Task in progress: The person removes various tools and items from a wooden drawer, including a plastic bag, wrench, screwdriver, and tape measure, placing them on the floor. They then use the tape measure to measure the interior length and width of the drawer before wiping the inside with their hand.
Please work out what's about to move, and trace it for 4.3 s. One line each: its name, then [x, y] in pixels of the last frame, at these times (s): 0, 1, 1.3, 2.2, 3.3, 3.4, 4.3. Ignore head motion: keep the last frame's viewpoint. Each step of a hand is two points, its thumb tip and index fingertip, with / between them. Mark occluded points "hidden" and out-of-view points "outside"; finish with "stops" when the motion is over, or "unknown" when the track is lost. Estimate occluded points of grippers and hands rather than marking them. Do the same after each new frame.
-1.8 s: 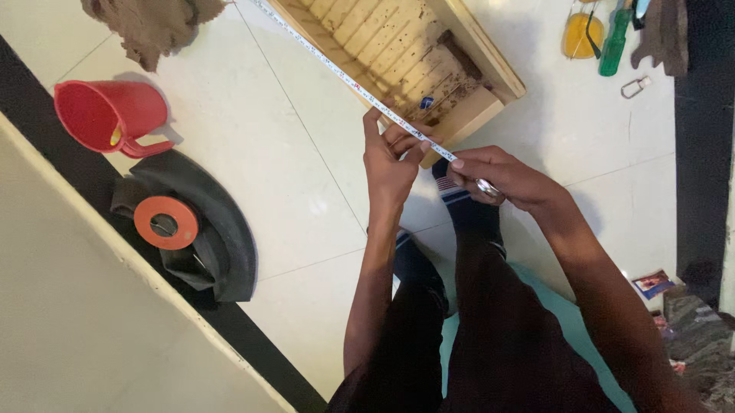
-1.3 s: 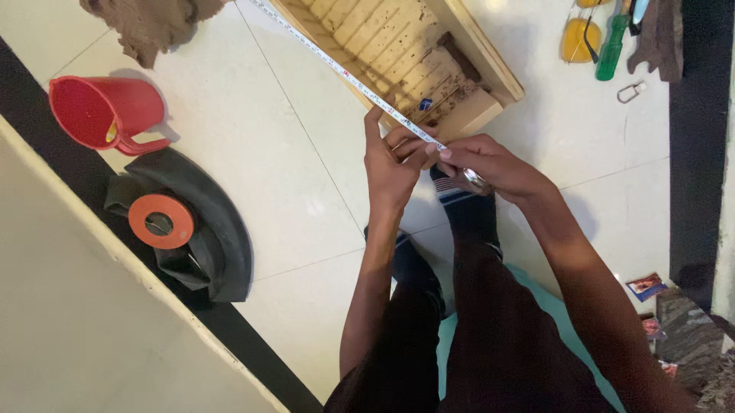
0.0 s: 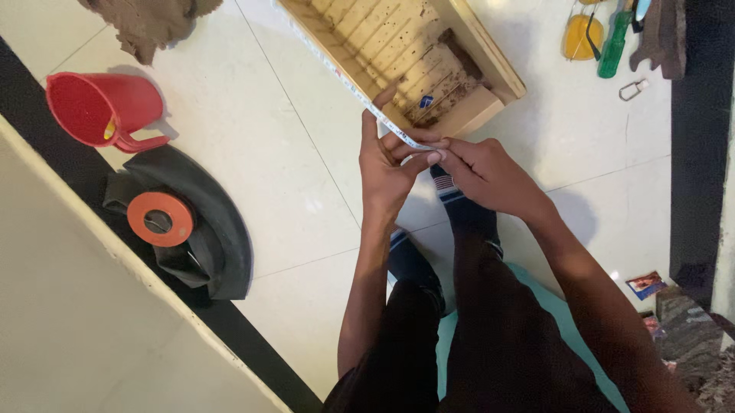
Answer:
round silver tape measure: [448, 157] [487, 188] [489, 184] [506, 192] [502, 206] [499, 204] [516, 208]
left hand: [439, 153]/[394, 89] [446, 159]/[435, 101] [445, 152]/[437, 124] [402, 133]/[396, 115] [333, 130]/[316, 113] [331, 130]/[314, 112] [311, 108]/[296, 93]
right hand: [439, 153]/[426, 144] [461, 161]/[465, 184] [466, 153]/[464, 181] [473, 171]/[466, 191] [475, 172]/[458, 195] [472, 173]/[455, 195] [496, 168]/[475, 182]

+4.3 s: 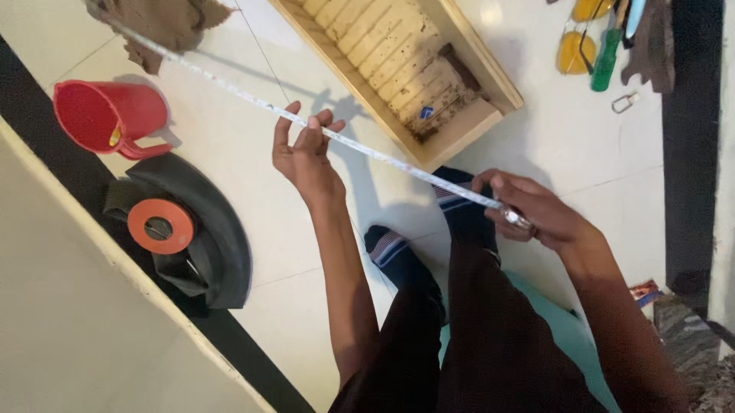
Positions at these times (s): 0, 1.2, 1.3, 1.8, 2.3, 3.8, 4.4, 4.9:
round silver tape measure: [516, 219] [426, 162] [423, 161] [421, 155] [452, 140] outside stops
cream wooden drawer: [396, 63] [396, 63] [396, 63] [396, 63] [396, 63] outside outside outside
left hand: [315, 121]/[300, 106] [376, 112]/[393, 118] [374, 112]/[393, 119] [370, 113]/[386, 111] [371, 116]/[340, 76] [403, 133]/[363, 94] [404, 135]/[365, 93] [403, 137]/[361, 101]
right hand: [495, 180]/[475, 193] [425, 114]/[418, 135] [422, 111]/[415, 132] [422, 104]/[412, 126] [468, 83]/[447, 99] [512, 97]/[509, 82] [440, 80]/[437, 41] [441, 79]/[441, 59]

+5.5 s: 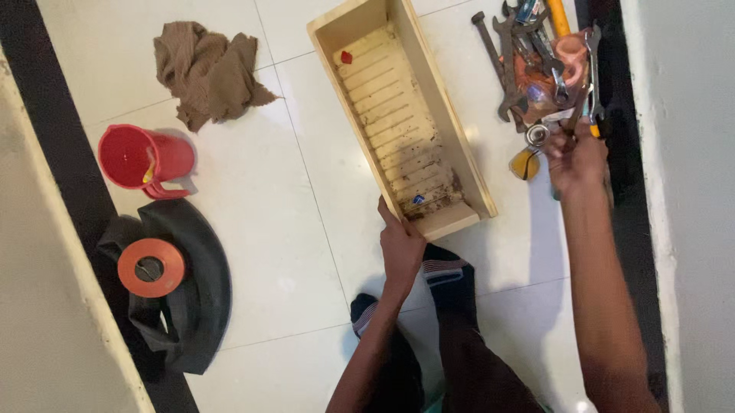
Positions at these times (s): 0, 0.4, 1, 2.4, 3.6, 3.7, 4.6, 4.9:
cream wooden drawer: [399, 115] [397, 118] [402, 120] [398, 130] [396, 137] stops
small red plastic piece: [346, 57] [346, 57] [346, 57] [346, 57] hidden hidden [353, 91] [365, 78]
left hand: [406, 221]/[379, 194] [406, 222]/[378, 196] [423, 227]/[399, 198] [390, 246]/[377, 210] [389, 221]/[372, 188] stops
right hand: [582, 117]/[568, 123] [545, 158]/[568, 142] [419, 211]/[420, 202] [396, 89]/[392, 69] [372, 80]/[356, 66] [370, 80]/[356, 67] [372, 97]/[360, 94] [384, 93]/[374, 84]

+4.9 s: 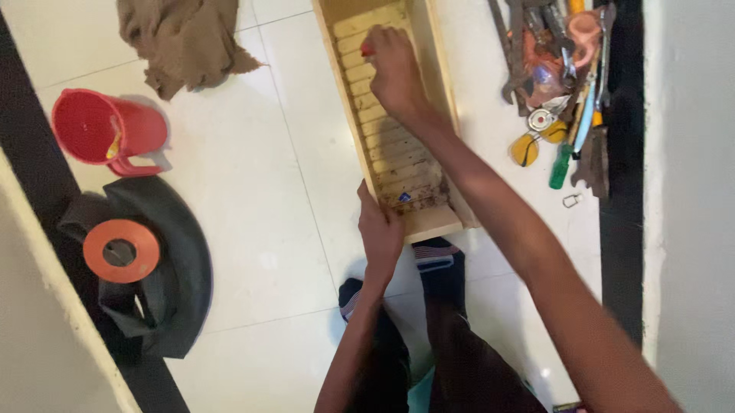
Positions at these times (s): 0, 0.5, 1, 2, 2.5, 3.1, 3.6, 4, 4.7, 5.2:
cream wooden drawer: [393, 117] [409, 112] [412, 113] [378, 22] outside [351, 17] [347, 23] [372, 34] [357, 32] [344, 27]
small red plastic piece: [367, 48] [621, 171] [592, 206] stops
left hand: [384, 205]/[369, 174] [404, 214]/[375, 179] [396, 212]/[378, 178] [324, 138]/[332, 127] [304, 225]/[302, 213] [325, 218]/[324, 203] [333, 208]/[331, 196] [343, 194]/[342, 181] [358, 183]/[345, 141] [351, 184]/[341, 145]
right hand: [385, 66]/[374, 55] [601, 188]/[611, 176] [520, 200]/[475, 196] outside [349, 44]/outside [325, 69]/outside [332, 85]/[341, 18] [354, 93]/[364, 36] [372, 103]/[359, 80] [437, 9]/[454, 16]

